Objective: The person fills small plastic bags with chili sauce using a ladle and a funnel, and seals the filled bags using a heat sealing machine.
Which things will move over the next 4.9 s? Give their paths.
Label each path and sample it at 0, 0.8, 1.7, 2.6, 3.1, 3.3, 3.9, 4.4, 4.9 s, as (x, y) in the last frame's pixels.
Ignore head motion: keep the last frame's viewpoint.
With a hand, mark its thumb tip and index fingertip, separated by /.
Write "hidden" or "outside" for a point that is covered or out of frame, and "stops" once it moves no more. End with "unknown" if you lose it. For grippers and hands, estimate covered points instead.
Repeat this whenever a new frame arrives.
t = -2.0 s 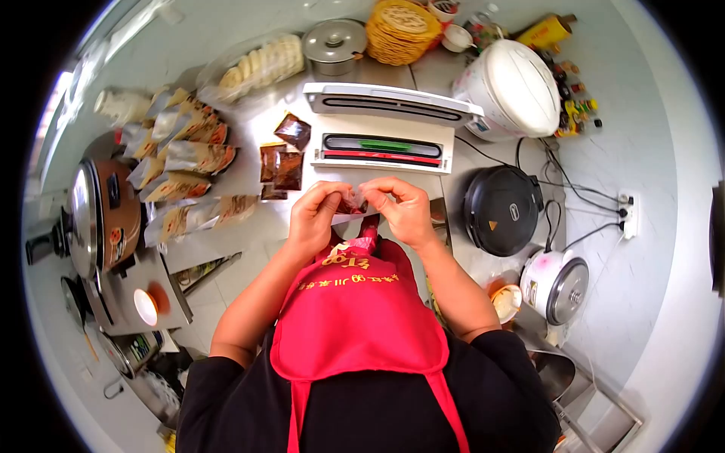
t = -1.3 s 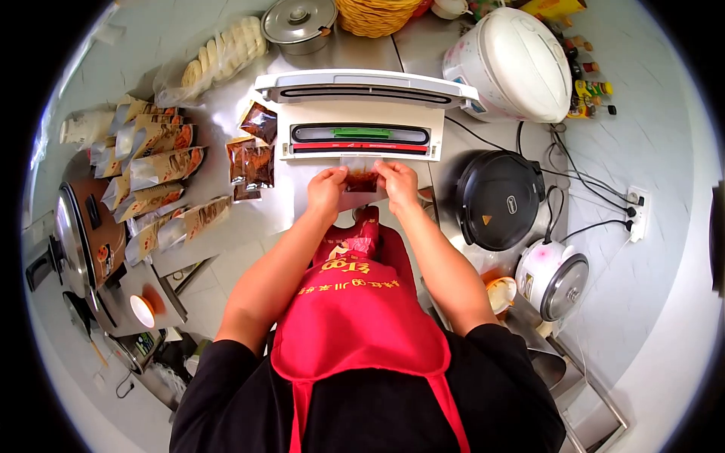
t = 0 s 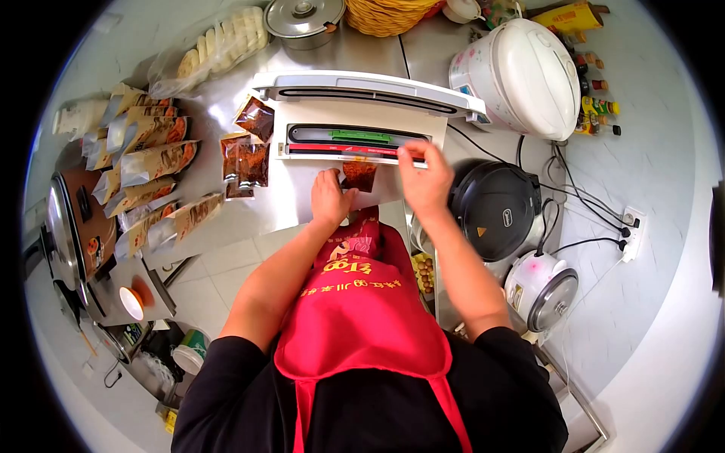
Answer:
white heat sealer lid: (369, 92) (361, 124) (370, 128) stops
small clear plastic bag: hidden hidden hidden hidden hidden hidden (471, 356) (480, 343) (478, 335)
white funnel with handle: (487, 305) (487, 305) (487, 305) (487, 305) (487, 305) (487, 305) (487, 305) (485, 305) (475, 283)
left hand: (353, 190)/(337, 173) (354, 190)/(337, 173) (354, 190)/(337, 174) (351, 196)/(336, 173) (354, 243)/(351, 226) (403, 299)/(423, 294) (471, 354)/(469, 351) (480, 344)/(478, 342) (471, 333)/(475, 330)
right hand: (400, 151)/(410, 145) (407, 158)/(399, 148) (400, 173)/(407, 171) (420, 305)/(426, 309) (441, 292)/(445, 291) (449, 306)/(449, 304) (465, 369)/(465, 362) (475, 351)/(465, 343) (465, 323)/(459, 316)

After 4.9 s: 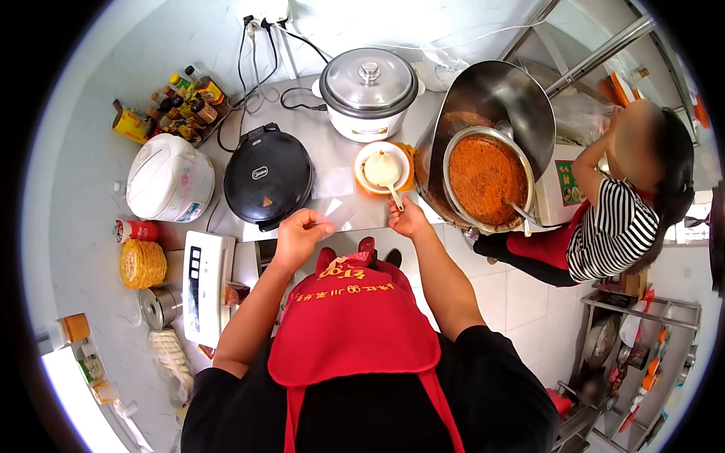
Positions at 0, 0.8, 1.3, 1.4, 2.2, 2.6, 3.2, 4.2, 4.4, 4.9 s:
small clear plastic bag: (338, 215) (343, 186) (359, 175) (361, 175) hidden hidden hidden hidden hidden hidden
white funnel with handle: (382, 169) (386, 167) (402, 148) (401, 150) (391, 172) (390, 196) (415, 222) (405, 219) (401, 213) (407, 208)
long metal ladle: (520, 212) (520, 212) (520, 212) (520, 212) (520, 212) (520, 212) (524, 171) (501, 181) (504, 188) (525, 207)
left hand: (328, 227)/(325, 223) (340, 202)/(335, 197) (349, 188)/(342, 183) (353, 187)/(345, 181) (367, 193)/(373, 182) (373, 218)/(382, 209) (426, 239)/(432, 231) (423, 236)/(424, 217) (417, 230)/(419, 210) (420, 220)/(424, 203)
right hand: (405, 192)/(389, 202) (408, 198)/(402, 207) (432, 197)/(425, 203) (432, 199)/(426, 203) (443, 201)/(446, 196) (451, 246)/(456, 240) (532, 167)/(533, 166) (511, 179)/(507, 176) (519, 189)/(515, 187) (541, 215)/(542, 206)

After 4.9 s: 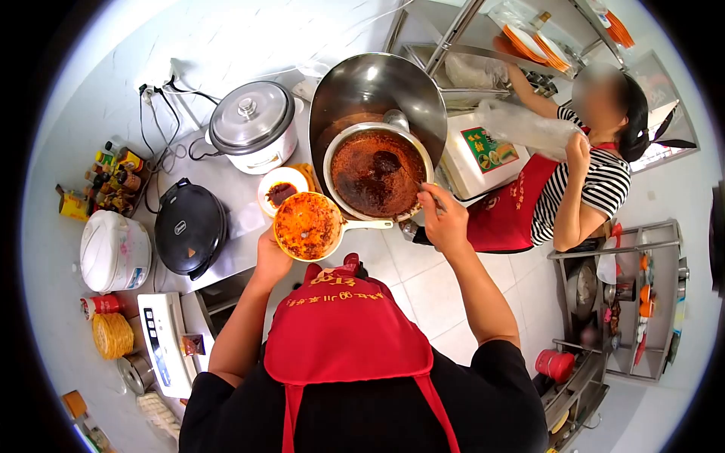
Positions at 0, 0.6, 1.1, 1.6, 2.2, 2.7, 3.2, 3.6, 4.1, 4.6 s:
white funnel with handle: (308, 226) (317, 227) (323, 225) (336, 206) (337, 187) (344, 171) (332, 164) (322, 156) (331, 155) (320, 153)
long metal ladle: (417, 190) (408, 189) (417, 181) (437, 150) (432, 159) (416, 156) (386, 189) (377, 207) (383, 210) (381, 212)
left hand: (303, 236)/(303, 220) (309, 237)/(310, 222) (315, 236)/(316, 223) (324, 222)/(326, 207) (324, 209)/(326, 194) (337, 197)/(334, 181) (327, 195)/(328, 177) (322, 188)/(321, 174) (321, 186)/(319, 169) (322, 186)/(317, 164)
right hand: (427, 193)/(426, 184) (413, 189)/(412, 185) (441, 177)/(438, 177) (486, 144)/(484, 141) (479, 151)/(479, 151) (484, 158)/(488, 150) (439, 255)/(450, 265) (439, 264)/(441, 280) (435, 266)/(439, 285) (433, 271)/(440, 284)

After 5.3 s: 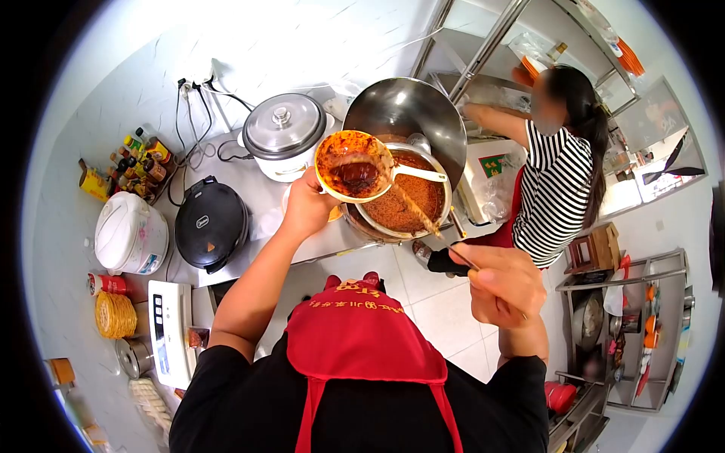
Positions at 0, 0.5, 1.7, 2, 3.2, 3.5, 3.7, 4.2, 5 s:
white funnel with handle: (353, 166) (354, 166) (346, 166) (346, 164) (359, 225) (362, 210) (362, 207) (361, 195) (358, 170)
long metal ladle: (417, 211) (408, 207) (404, 211) (431, 181) (435, 197) (458, 174) (456, 178) (460, 160) (446, 188)
left hand: (346, 192)/(344, 179) (351, 199)/(349, 180) (343, 191)/(338, 179) (342, 189)/(340, 179) (352, 242)/(353, 224) (356, 232)/(355, 212) (355, 230)/(354, 208) (353, 221)/(353, 209) (353, 197)/(352, 180)
right hand: (472, 265)/(479, 268) (448, 251)/(455, 248) (442, 261)/(452, 257) (482, 228)/(502, 216) (466, 196)/(467, 194) (498, 181)/(499, 180) (492, 186)/(494, 184) (517, 167)/(516, 165) (514, 271)/(541, 267)

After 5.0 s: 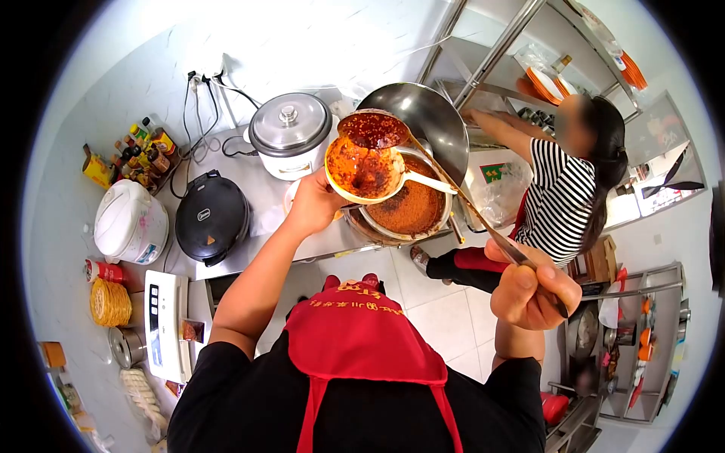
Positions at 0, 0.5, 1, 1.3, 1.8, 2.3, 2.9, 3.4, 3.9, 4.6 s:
white funnel with handle: (364, 169) (360, 163) (358, 160) (355, 161) (350, 166) (344, 172) (343, 166) (346, 164) (350, 165) (329, 185)
long metal ladle: (451, 183) (420, 211) (420, 210) (419, 218) (417, 208) (383, 199) (392, 193) (406, 189) (422, 185) (459, 195)
left hand: (357, 195)/(357, 178) (355, 194)/(354, 176) (353, 188)/(350, 173) (353, 189)/(350, 176) (341, 191)/(340, 176) (339, 196)/(339, 182) (339, 191)/(339, 182) (341, 191)/(341, 180) (344, 192)/(344, 182) (332, 206)/(331, 195)
right hand: (514, 265)/(540, 261) (460, 270)/(473, 265) (460, 263)/(469, 263) (460, 269)/(470, 269) (465, 269)/(478, 267) (439, 248)/(445, 243) (440, 242)/(444, 235) (448, 238)/(452, 235) (451, 240)/(463, 231) (485, 211)/(485, 210)

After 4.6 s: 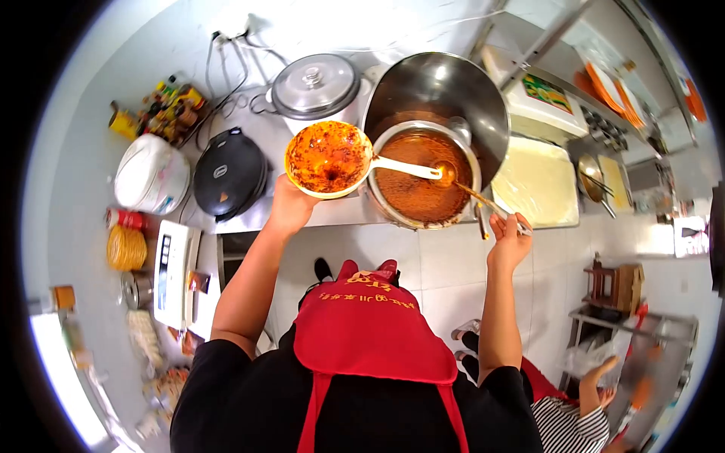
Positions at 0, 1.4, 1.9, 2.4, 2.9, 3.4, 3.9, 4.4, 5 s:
white heat sealer lid: (174, 273) (174, 273) (172, 276) (172, 277) (171, 275) (156, 272) (148, 278) stops
small bag filled with chili sauce: (199, 282) (199, 282) (199, 282) (199, 282) (199, 282) (199, 282) (199, 282) (198, 282) (175, 306)
white funnel with handle: (328, 160) (182, 327) (193, 373) (211, 362) (196, 364) (196, 363) (199, 362) (196, 366) (195, 373)
long metal ladle: (476, 195) (246, 309) hidden hidden hidden hidden hidden hidden hidden
left hand: (329, 183)/(330, 171) (189, 339)/(179, 329) (194, 375)/(188, 375) (207, 375)/(208, 370) (193, 370)/(192, 365) (193, 364)/(193, 366) (198, 363)/(197, 367) (196, 367)/(193, 370) (196, 374)/(193, 377)
right hand: (512, 215)/(513, 212) (213, 254)/(214, 248) (183, 259)/(154, 262) (182, 266)/(152, 267) (180, 273)/(152, 275) (145, 270)/(151, 264) (137, 269)/(139, 253) (204, 289)/(203, 274) (179, 308)/(173, 305)

